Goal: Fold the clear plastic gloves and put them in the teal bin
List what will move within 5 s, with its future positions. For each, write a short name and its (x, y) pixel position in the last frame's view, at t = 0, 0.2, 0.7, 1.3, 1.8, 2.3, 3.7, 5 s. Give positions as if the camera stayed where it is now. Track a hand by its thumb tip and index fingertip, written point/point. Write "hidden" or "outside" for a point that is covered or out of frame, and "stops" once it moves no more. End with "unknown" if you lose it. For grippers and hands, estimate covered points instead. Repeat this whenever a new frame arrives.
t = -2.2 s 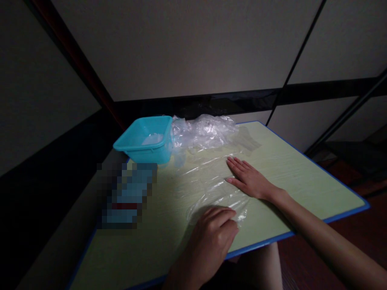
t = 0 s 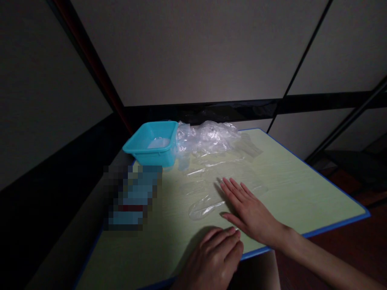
left hand: (240, 257)/(247, 247) (240, 259)/(246, 248) (238, 259)/(245, 249) (239, 258)/(246, 249) (226, 226)/(226, 208) (236, 219)/(219, 197) (237, 219)/(219, 198) (219, 237)/(213, 203)
right hand: (223, 215)/(217, 188) (235, 194)/(234, 170) (259, 172)/(259, 155) (223, 204)/(220, 179) (223, 204)/(219, 180) (222, 205)/(218, 180) (224, 196)/(215, 175) (235, 188)/(229, 168)

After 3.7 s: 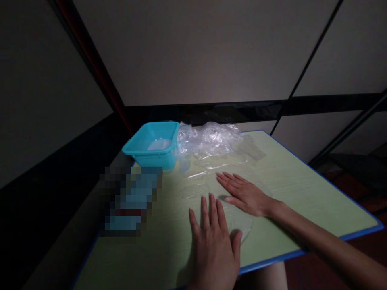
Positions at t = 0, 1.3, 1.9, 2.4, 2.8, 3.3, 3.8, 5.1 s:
left hand: (240, 226)/(221, 203) (221, 244)/(215, 209) (213, 210)/(210, 179) (216, 216)/(203, 179) (217, 215)/(203, 178) (217, 210)/(204, 180) (210, 195)/(198, 174) (217, 184)/(205, 167)
right hand: (226, 201)/(217, 179) (238, 193)/(231, 172) (199, 208)/(194, 179) (226, 202)/(216, 179) (253, 187)/(244, 167) (206, 190)/(202, 170) (207, 191)/(203, 170) (243, 178)/(239, 161)

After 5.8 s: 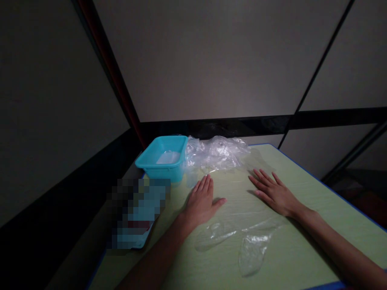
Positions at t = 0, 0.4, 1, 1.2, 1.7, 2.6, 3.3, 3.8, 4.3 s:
clear plastic glove: (235, 209) (236, 210) (235, 207) (235, 207) (238, 210) (235, 205) (234, 201) stops
left hand: (225, 199)/(212, 180) (224, 200)/(211, 180) (219, 195)/(207, 178) (218, 192)/(208, 176) (229, 209)/(237, 207) (249, 259)/(251, 269) (223, 214)/(225, 208) (227, 222)/(236, 206) (253, 259)/(245, 217)

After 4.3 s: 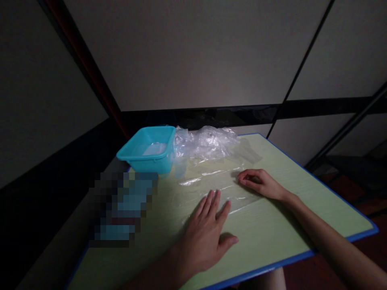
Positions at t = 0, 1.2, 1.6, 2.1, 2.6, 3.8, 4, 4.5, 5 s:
left hand: (238, 240)/(232, 203) (239, 255)/(228, 205) (236, 258)/(231, 208) unknown
right hand: (241, 182)/(239, 183) (231, 242)/(223, 200) (236, 241)/(228, 200) (268, 223)/(265, 193) (218, 248)/(211, 200) (267, 217)/(261, 191) (266, 217)/(259, 193) (265, 216)/(260, 193) (269, 213)/(265, 188)

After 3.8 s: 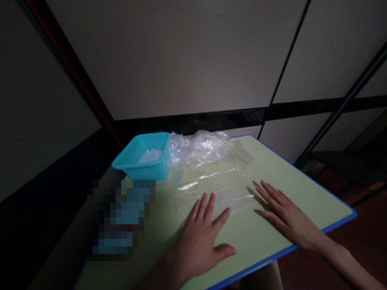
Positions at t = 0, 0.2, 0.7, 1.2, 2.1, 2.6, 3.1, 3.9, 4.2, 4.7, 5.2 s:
clear plastic glove: (217, 189) (217, 189) (217, 189) (217, 190) (216, 193) (214, 194) (214, 195) (211, 200) (214, 200) (213, 200) (212, 205)
right hand: (263, 214)/(256, 189) (262, 214)/(254, 191) (261, 213)/(255, 192) (264, 210)/(259, 187) (262, 221)/(251, 199) (262, 221)/(251, 200) (265, 211)/(257, 192) (233, 172)/(230, 174) (236, 171)/(232, 173) (232, 175)/(228, 177) (217, 201)/(206, 178)

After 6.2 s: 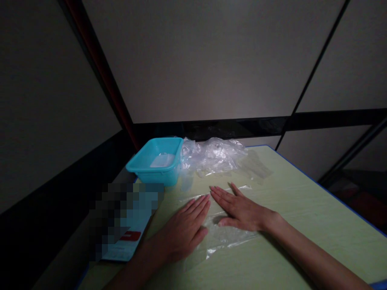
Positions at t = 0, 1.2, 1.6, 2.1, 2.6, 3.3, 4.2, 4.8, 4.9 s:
clear plastic glove: (218, 222) (220, 222) (220, 222) (228, 237) (225, 257) (218, 249) (224, 243) (229, 246) (228, 247)
left hand: (204, 230)/(212, 205) (199, 220)/(214, 217) (197, 221)/(214, 213) (198, 223)/(221, 209) (196, 222)/(218, 204) (185, 212)/(203, 195) (211, 248)/(236, 241) stops
right hand: (219, 228)/(209, 194) (233, 200)/(224, 194) (233, 206)/(226, 201) (254, 239)/(239, 223) outside/(230, 266) (220, 202)/(212, 196) (237, 181)/(229, 176) (231, 196)/(228, 174) (231, 197)/(229, 174)

